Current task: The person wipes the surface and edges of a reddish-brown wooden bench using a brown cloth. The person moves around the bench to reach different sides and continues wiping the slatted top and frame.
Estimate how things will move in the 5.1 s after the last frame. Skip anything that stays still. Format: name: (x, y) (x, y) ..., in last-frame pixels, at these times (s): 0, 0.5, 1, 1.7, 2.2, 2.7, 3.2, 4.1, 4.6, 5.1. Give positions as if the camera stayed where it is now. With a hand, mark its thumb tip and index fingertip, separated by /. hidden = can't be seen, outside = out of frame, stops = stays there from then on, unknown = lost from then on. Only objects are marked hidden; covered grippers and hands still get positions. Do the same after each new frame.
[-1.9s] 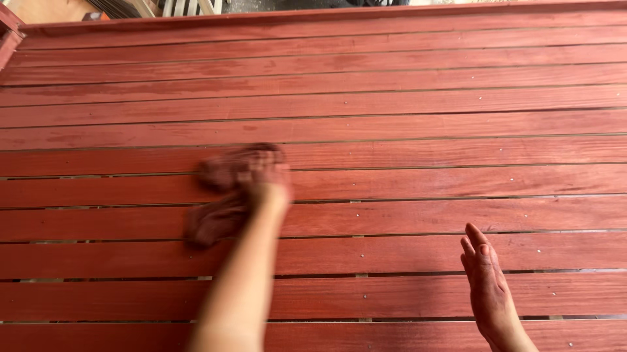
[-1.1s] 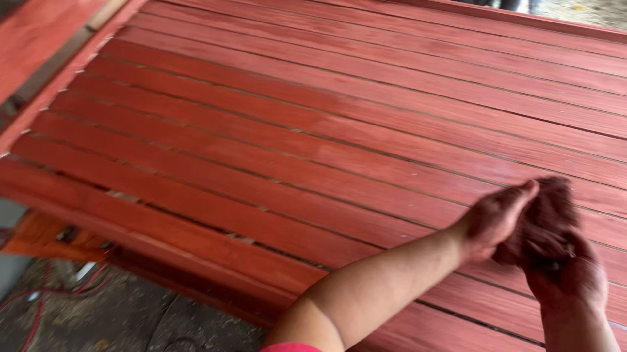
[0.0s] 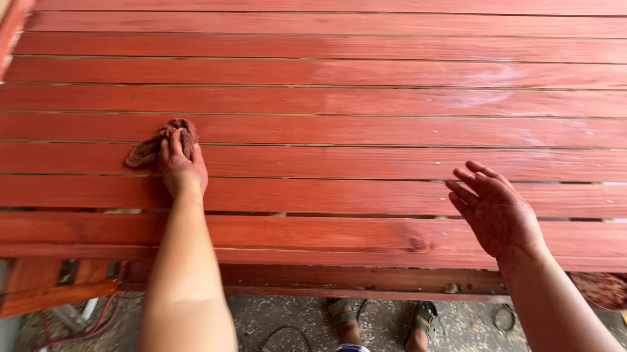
brown cloth: (168, 142) (380, 147) (587, 223) (195, 223) (299, 239) (461, 225) (141, 292) outside outside outside
left hand: (198, 141)/(180, 124) (409, 164)/(414, 139) (579, 254)/(606, 245) (212, 197)/(226, 200) (306, 222)/(295, 219) (452, 222)/(457, 210) (103, 295)/(138, 247) outside outside outside
right hand: (483, 177)/(469, 165) (583, 197)/(558, 182) outside (524, 184)/(494, 180) (517, 192)/(482, 182) (488, 182)/(465, 174) (186, 239)/(176, 249) outside outside outside

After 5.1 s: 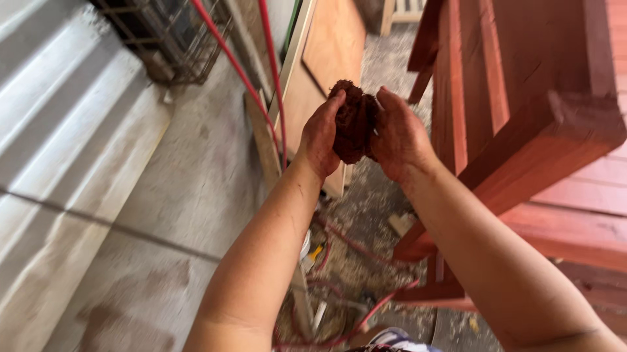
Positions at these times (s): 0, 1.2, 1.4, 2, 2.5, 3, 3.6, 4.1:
brown cloth: (354, 123) (376, 81) (390, 81) (390, 84) (438, 44) (478, 87) (476, 64) hidden
left hand: (339, 91)/(359, 90) (380, 62)/(384, 62) (395, 62)/(399, 61) (389, 62)/(397, 66) (444, 29)/(445, 24) (470, 97)/(483, 84) (488, 81)/(488, 82) (478, 127)/(486, 137)
right hand: (388, 92)/(365, 94) (401, 72)/(412, 73) (408, 73)/(417, 71) (410, 70)/(417, 70) (453, 74)/(459, 71) (448, 96)/(475, 106) (460, 102)/(473, 102) (461, 93)/(476, 87)

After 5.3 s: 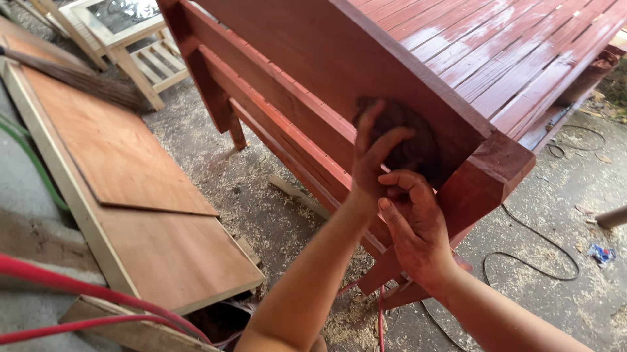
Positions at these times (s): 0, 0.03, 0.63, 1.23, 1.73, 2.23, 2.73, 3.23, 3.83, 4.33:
brown cloth: (402, 135) (400, 132) (410, 132) (295, 30) (330, 54) (300, 28) outside outside (299, 6) outside
left hand: (412, 160)/(403, 135) (408, 157)/(400, 134) (434, 151)/(440, 129) (306, 36)/(298, 5) (344, 76)/(336, 44) (311, 46)/(302, 13) outside outside (322, 26)/outside outside
right hand: (384, 203)/(385, 180) (383, 203)/(385, 180) (385, 191)/(401, 154) (310, 135)/(323, 104) (309, 112)/(323, 84) (278, 82)/(291, 57) (252, 50)/(258, 30) (286, 65)/(285, 49) (302, 96)/(312, 75) (252, 54)/(254, 34)

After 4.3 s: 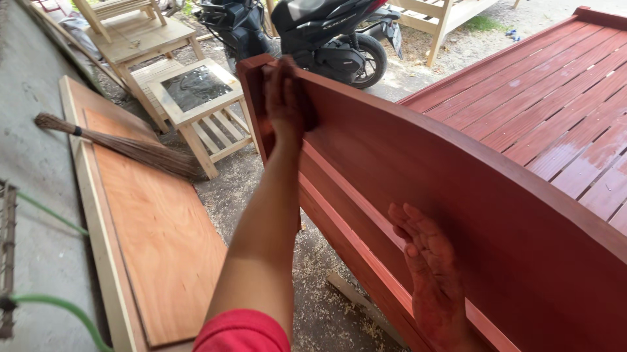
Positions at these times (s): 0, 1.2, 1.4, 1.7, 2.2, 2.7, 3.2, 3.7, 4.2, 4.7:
brown cloth: (292, 96) (326, 154) (295, 126) (303, 134) (557, 325) (453, 238) (515, 270) outside (351, 151) (408, 272)
left hand: (289, 75)/(285, 55) (329, 147)/(321, 131) (287, 116)/(280, 102) (305, 125)/(295, 110) outside/(606, 338) (482, 236)/(473, 208) (557, 274)/(540, 231) outside (330, 136)/(323, 112) (418, 269)/(404, 244)
right hand: (410, 247)/(407, 210) (431, 287)/(436, 262) (418, 280)/(421, 258) (431, 301)/(436, 278) outside outside outside outside outside outside

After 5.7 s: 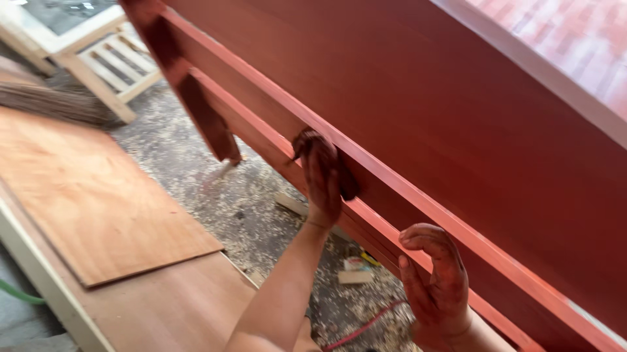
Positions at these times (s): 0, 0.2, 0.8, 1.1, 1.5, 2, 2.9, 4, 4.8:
brown cloth: (325, 161) (248, 104) (214, 77) (306, 146) (321, 170) (337, 193) (218, 107) (373, 246) (480, 329)
left hand: (333, 169)/(320, 143) (248, 105)/(231, 86) (214, 63)/(201, 60) (319, 155)/(299, 133) (463, 310)/(467, 294) (338, 204)/(347, 194) (220, 98)/(215, 96) (391, 257)/(384, 236) outside/(466, 313)
right hand: (403, 257)/(407, 244) (356, 219)/(356, 207) (330, 202)/(329, 193) (354, 232)/(354, 221) (416, 270)/(421, 262) (365, 244)/(365, 235) (339, 222)/(335, 212) (494, 316)/(503, 308) (556, 333)/(570, 338)

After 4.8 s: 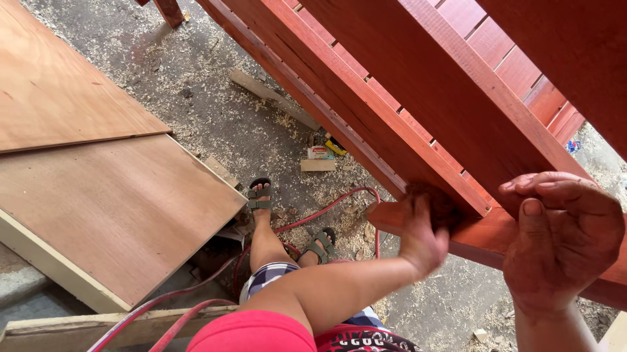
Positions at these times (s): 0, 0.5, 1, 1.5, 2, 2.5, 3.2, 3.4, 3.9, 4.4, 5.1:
brown cloth: (433, 205) (416, 195) (384, 215) (425, 238) (375, 215) (406, 230) (554, 228) outside outside outside (278, 3)
left hand: (440, 227)/(422, 192) (410, 211)/(425, 188) (396, 214)/(398, 199) (423, 234)/(435, 222) (387, 205)/(388, 203) (420, 217)/(426, 215) (484, 198)/(518, 194) (546, 203)/(570, 218) outside (595, 286)/(621, 267) outside
right hand: (529, 196)/(542, 201) (533, 201)/(542, 204) (523, 219)/(529, 217) (528, 233)/(529, 225) (520, 245)/(516, 231) (475, 238)/(486, 230) (550, 242)/(593, 227) outside outside unknown

